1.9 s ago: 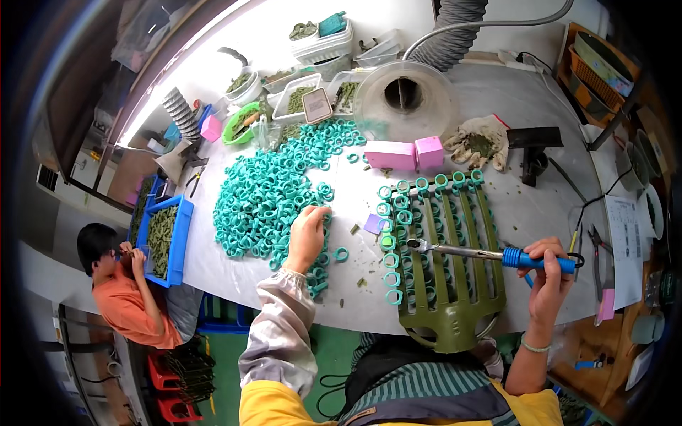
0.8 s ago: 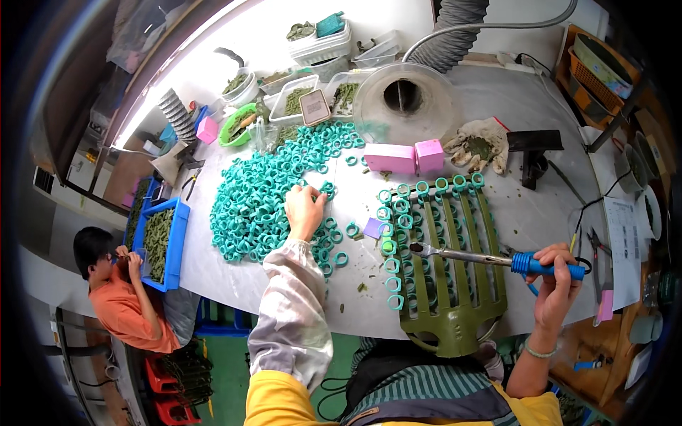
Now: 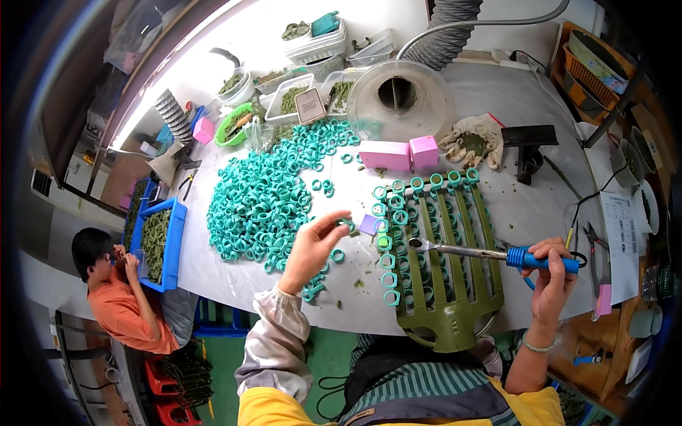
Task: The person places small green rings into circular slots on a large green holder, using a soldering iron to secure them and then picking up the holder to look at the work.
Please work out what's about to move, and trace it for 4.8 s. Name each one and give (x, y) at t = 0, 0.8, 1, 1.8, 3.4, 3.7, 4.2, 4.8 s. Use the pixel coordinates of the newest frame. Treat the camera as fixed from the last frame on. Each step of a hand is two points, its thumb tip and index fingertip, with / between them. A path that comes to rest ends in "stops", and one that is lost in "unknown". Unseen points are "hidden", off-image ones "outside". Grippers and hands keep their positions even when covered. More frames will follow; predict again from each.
blue-handled soldering iron: (515, 257) (513, 260) (514, 267) (518, 270) (507, 270) (521, 280) (523, 283) (516, 284)
small green ring: (345, 223) (404, 236) stops
small green ring: hidden (352, 227) (352, 229) (352, 234) (408, 255) stops
small green ring: hidden hidden hidden hidden hidden hidden (371, 264) (410, 275)
left hand: (347, 230)/(350, 214) (406, 244)/(412, 230) (356, 219)/(350, 209) (354, 243)/(357, 231) (403, 264)/(412, 248) (346, 251)/(352, 236) (373, 274)/(382, 255) (403, 281)/(413, 266)
right hand: (553, 251)/(539, 257) (547, 256)/(535, 259) (552, 260)/(538, 264) (556, 265)/(542, 270) (541, 266)/(529, 270) (557, 274)/(545, 279) (560, 277)/(547, 282) (548, 276)/(537, 282)

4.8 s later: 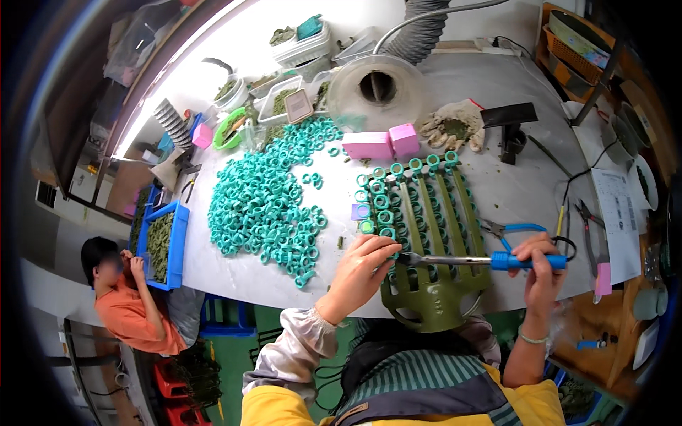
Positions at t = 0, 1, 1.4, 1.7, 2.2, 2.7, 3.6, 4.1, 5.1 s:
blue-handled soldering iron: (500, 261) (514, 269) (513, 273) (497, 272) (519, 278) (529, 258) (494, 207) (507, 219) (504, 222)
small green ring: hidden (314, 233) (386, 270) (399, 273) stops
small green ring: hidden hidden hidden hidden hidden (325, 224) (400, 186) stops
small green ring: hidden hidden hidden hidden hidden hidden hidden (312, 177) (406, 204)
left hand: (389, 263)/(398, 247) (314, 240)/(316, 228) (384, 281)/(390, 262) (396, 281)/(404, 266) (355, 251)/(355, 237) (326, 234)/(328, 221) (397, 195)/(402, 181) (316, 178)/(310, 172) (402, 210)/(409, 197)
right hand: (534, 252)/(523, 258) (551, 259)/(539, 268) (551, 264)/(538, 271) (533, 260)/(521, 268) (557, 263)/(544, 272) (568, 250)/(554, 258) (526, 205)/(515, 208) (544, 213)/(530, 219) (538, 218)/(526, 223)

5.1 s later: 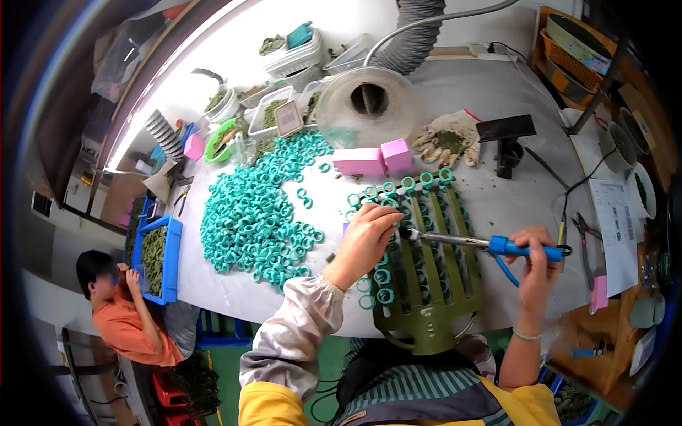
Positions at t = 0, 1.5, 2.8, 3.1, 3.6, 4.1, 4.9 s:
blue-handled soldering iron: (498, 245) (505, 259) (513, 269) (516, 270) (519, 272) (517, 273) (509, 271)
small green ring: hidden hidden hidden hidden (306, 224) (308, 231) (403, 258)
left hand: (393, 230)/(400, 217) (388, 249)/(397, 234) (315, 233)/(311, 225) (300, 225)/(297, 224) (309, 225)/(302, 227) (308, 235)/(308, 230) (398, 268)/(407, 250)
right hand: (534, 240)/(521, 245) (541, 253)/(528, 259) (550, 262)/(536, 270) (552, 263)/(539, 271) (557, 266)/(544, 275) (557, 267)/(543, 274) (546, 262)/(533, 269)

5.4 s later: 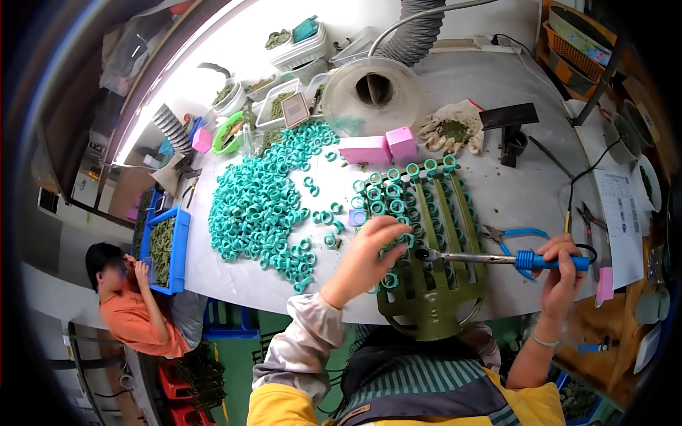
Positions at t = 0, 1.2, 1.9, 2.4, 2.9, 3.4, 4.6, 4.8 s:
blue-handled soldering iron: (524, 260) (507, 263) (532, 276) (535, 278) (536, 280) (512, 275) (540, 239) (529, 228)
small green ring: hidden hidden (336, 227) (343, 250) (350, 264) (414, 279) stops
small green ring: hidden hidden hidden hidden hidden hidden (328, 208) (355, 206)
right hand: (561, 255)/(549, 259) (545, 253)/(532, 262) (572, 264)/(557, 273) (575, 269)/(560, 277) (576, 272)/(562, 279) (548, 261)/(537, 272) (579, 237)/(565, 242) (567, 225)/(554, 230)

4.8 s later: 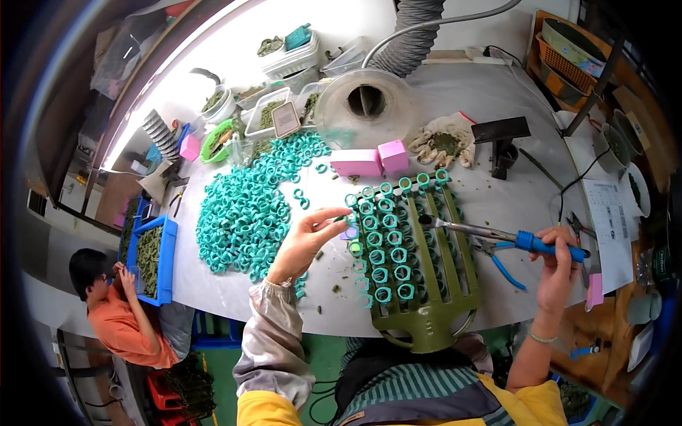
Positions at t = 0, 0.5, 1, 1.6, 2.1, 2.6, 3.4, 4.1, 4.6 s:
blue-handled soldering iron: (524, 241) (493, 222) (519, 238) (525, 242) (521, 240) (500, 233) (524, 253) (527, 255) (531, 257)
small green ring: (351, 218) (410, 201) stops
small green ring: hidden hidden (319, 168) (324, 163) (340, 195) (412, 215) stops
left hand: (346, 226)/(351, 215) (406, 207)/(412, 192) (293, 204)/(288, 194) (324, 171)/(322, 161) (344, 205)/(343, 189) (407, 225)/(415, 209) (316, 232)/(321, 220) (331, 234)/(328, 228) (347, 255)/(347, 239)
right hand: (561, 238)/(548, 242) (525, 221)/(514, 223) (555, 235)/(542, 240) (562, 240)/(550, 246) (558, 237)/(545, 243) (532, 231)/(520, 234) (560, 248)/(547, 254) (563, 251)/(550, 258) (568, 254)/(554, 259)

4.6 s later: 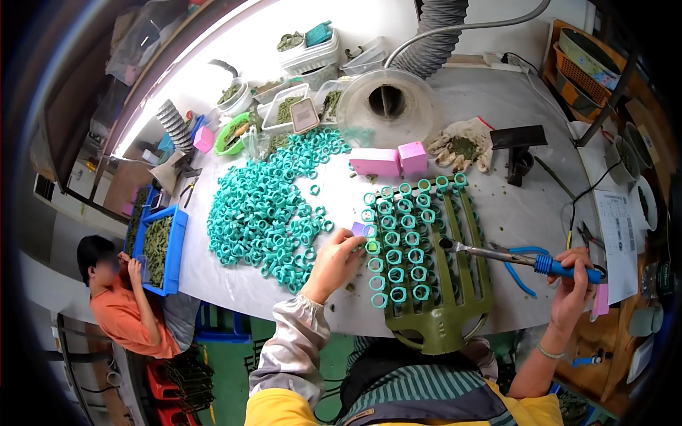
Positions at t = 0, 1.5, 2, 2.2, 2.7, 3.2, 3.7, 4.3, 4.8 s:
blue-handled soldering iron: (543, 264) (544, 264) (544, 269) (547, 270) (542, 271) (524, 267) (547, 280) (550, 286) (531, 280)
small green ring: (359, 245) (440, 231) (433, 232) stops
small green ring: hidden hidden hidden (327, 210) (422, 249) (436, 251) stops
small green ring: hidden hidden hidden (345, 242) (345, 242) (345, 242) (345, 242) (356, 249) (438, 268)
left hand: (363, 254)/(364, 238) (427, 239)/(438, 223) (323, 213)/(328, 202) (328, 212)/(329, 203) (418, 261)/(429, 243) (433, 259)/(443, 244) (339, 231)/(332, 222) (356, 261)/(358, 243) (437, 277)/(448, 261)
right hand: (578, 262)/(565, 267) (576, 261)/(565, 266) (577, 265)/(565, 271) (581, 266)/(568, 272) (577, 265)/(564, 271) (556, 262)/(545, 267) (581, 275)/(568, 282) (585, 281)/(573, 286) (563, 273)/(552, 279)

